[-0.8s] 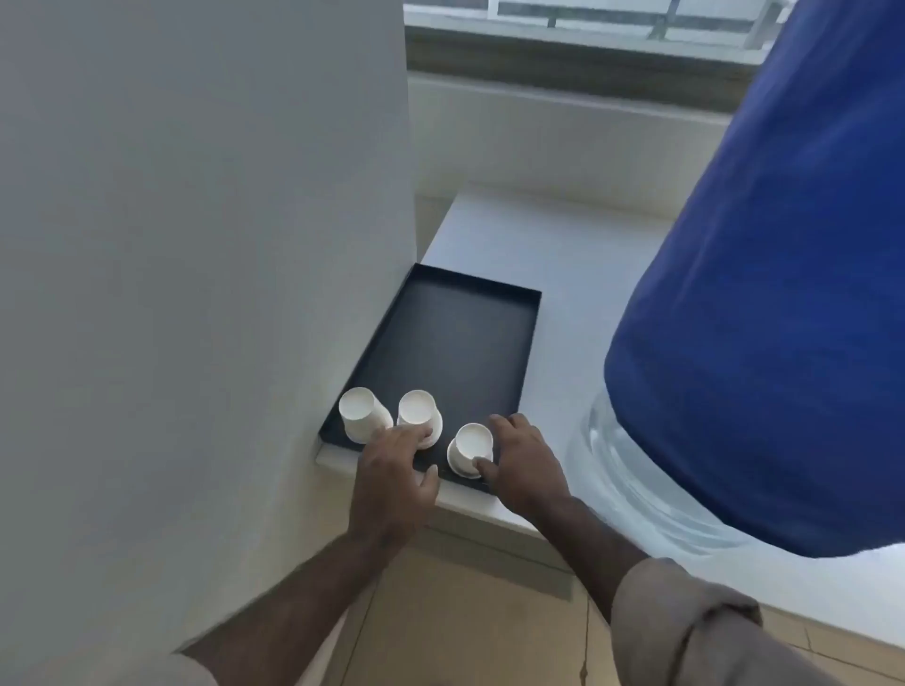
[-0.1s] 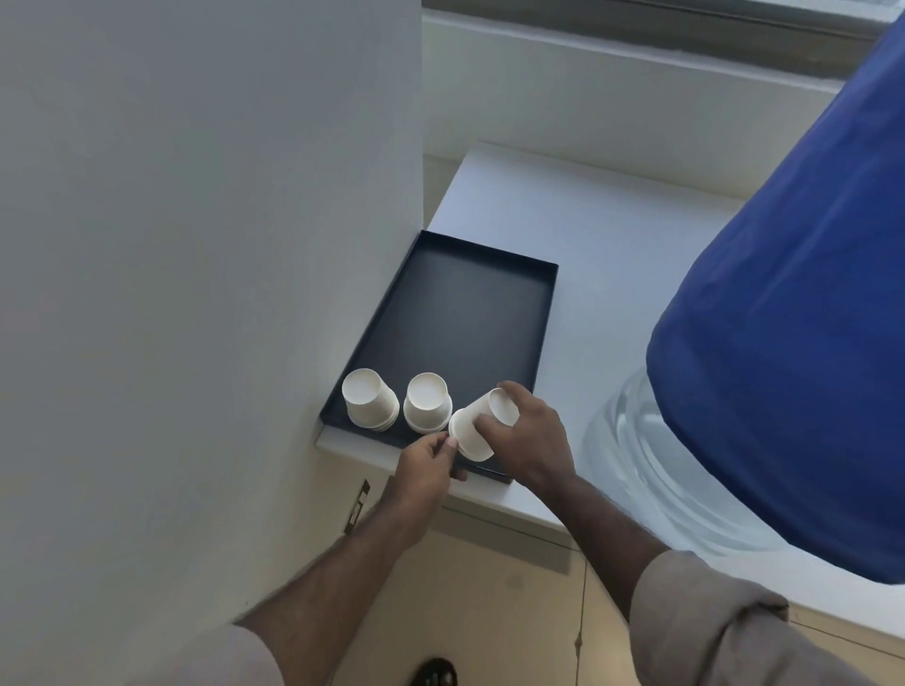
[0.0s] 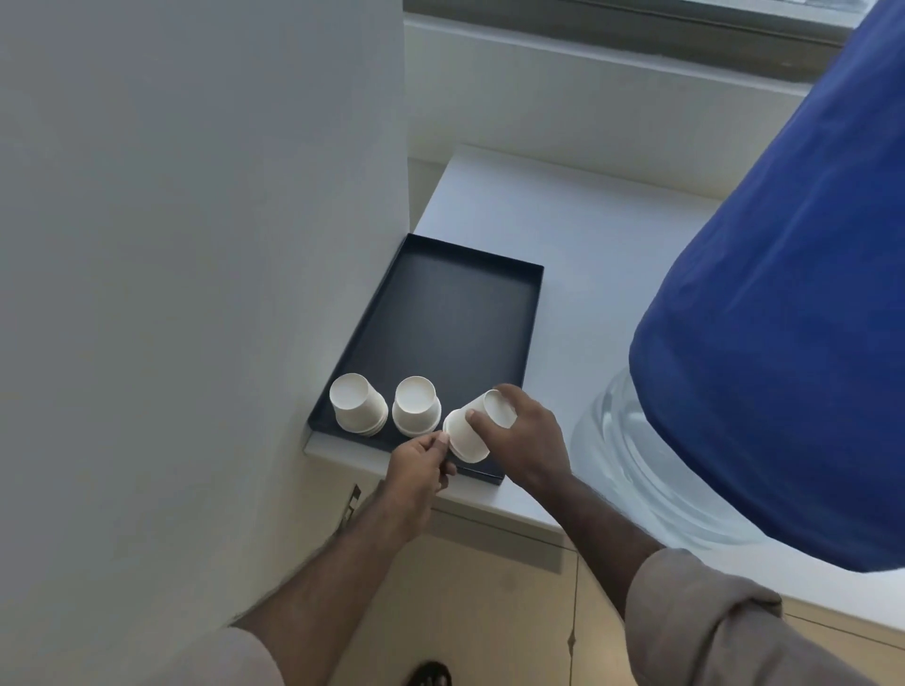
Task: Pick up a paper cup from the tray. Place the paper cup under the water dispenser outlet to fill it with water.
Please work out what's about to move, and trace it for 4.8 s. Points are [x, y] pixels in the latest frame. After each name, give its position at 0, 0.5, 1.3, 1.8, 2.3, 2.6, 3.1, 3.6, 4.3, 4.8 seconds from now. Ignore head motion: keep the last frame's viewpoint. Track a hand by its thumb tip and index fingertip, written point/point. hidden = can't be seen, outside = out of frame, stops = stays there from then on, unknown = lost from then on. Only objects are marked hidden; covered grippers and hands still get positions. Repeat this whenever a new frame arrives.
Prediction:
white paper cup: [478, 426] [486, 419] [481, 407] [508, 410] [564, 542] [594, 617] [622, 599] [623, 582] stops
white dispenser tap lever: hidden hidden hidden hidden hidden [693, 614] [669, 589] [665, 577] stops
left hand: [444, 438]/[459, 444] [443, 446]/[457, 443] [477, 468]/[447, 439] [512, 430]/[485, 440] [617, 565]/[565, 516] [622, 643]/[589, 587] [650, 626]/[615, 581] [646, 609]/[619, 565] [649, 608]/[613, 560] [648, 607]/[613, 557]
right hand: [473, 410]/[487, 399] [479, 410]/[498, 395] [474, 405]/[499, 373] [518, 410]/[543, 388] [618, 599]/[622, 554] [703, 636]/[695, 606] [677, 615]/[672, 587] [679, 594]/[672, 589] [676, 592]/[670, 585] [676, 595]/[668, 581]

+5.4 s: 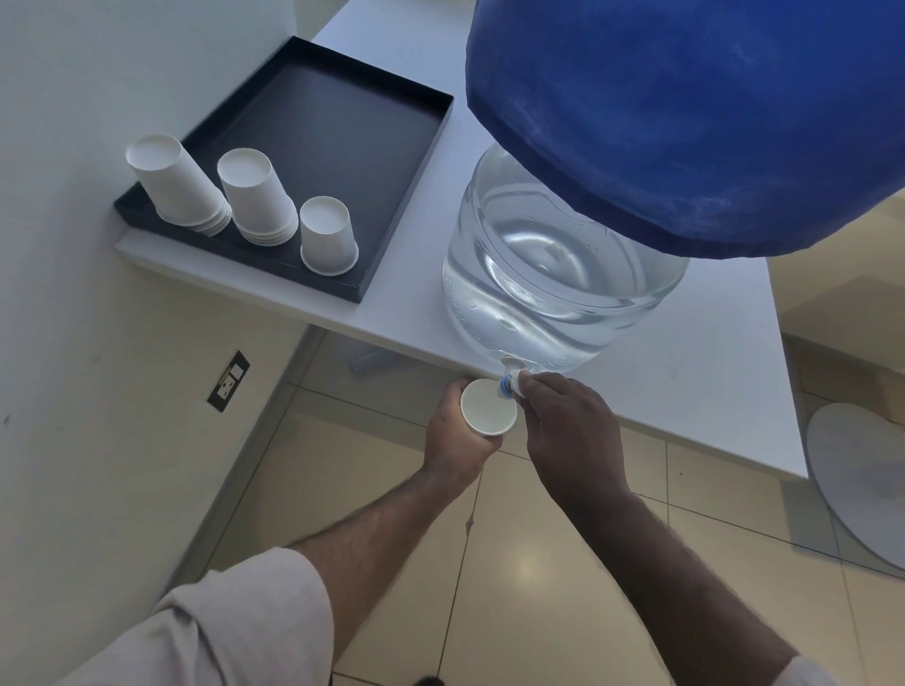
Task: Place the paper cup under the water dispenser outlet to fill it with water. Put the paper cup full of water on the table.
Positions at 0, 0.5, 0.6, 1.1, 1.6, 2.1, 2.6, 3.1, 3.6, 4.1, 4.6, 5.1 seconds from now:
white paper cup: [488, 409] [489, 408] [488, 407] [490, 407] [489, 407] [488, 407] [492, 410] [484, 437] [532, 474] [671, 474] [749, 400] [720, 386]
left hand: [507, 434]/[481, 385] [511, 433]/[483, 386] [511, 432]/[483, 386] [516, 432]/[484, 384] [517, 433]/[484, 384] [515, 433]/[485, 384] [510, 440]/[487, 393] [502, 470]/[479, 416] [556, 523]/[540, 449] [679, 531]/[667, 444] [755, 444]/[742, 377] [727, 422]/[716, 363]
right hand: [525, 399]/[521, 383] [525, 399]/[523, 383] [525, 398]/[522, 384] [526, 395]/[522, 390] [523, 395]/[519, 387] [523, 413]/[527, 385] [555, 436]/[560, 391] [535, 458]/[527, 442] [568, 475]/[546, 470] [721, 477]/[703, 464] [794, 409]/[771, 399] [765, 396]/[746, 387]

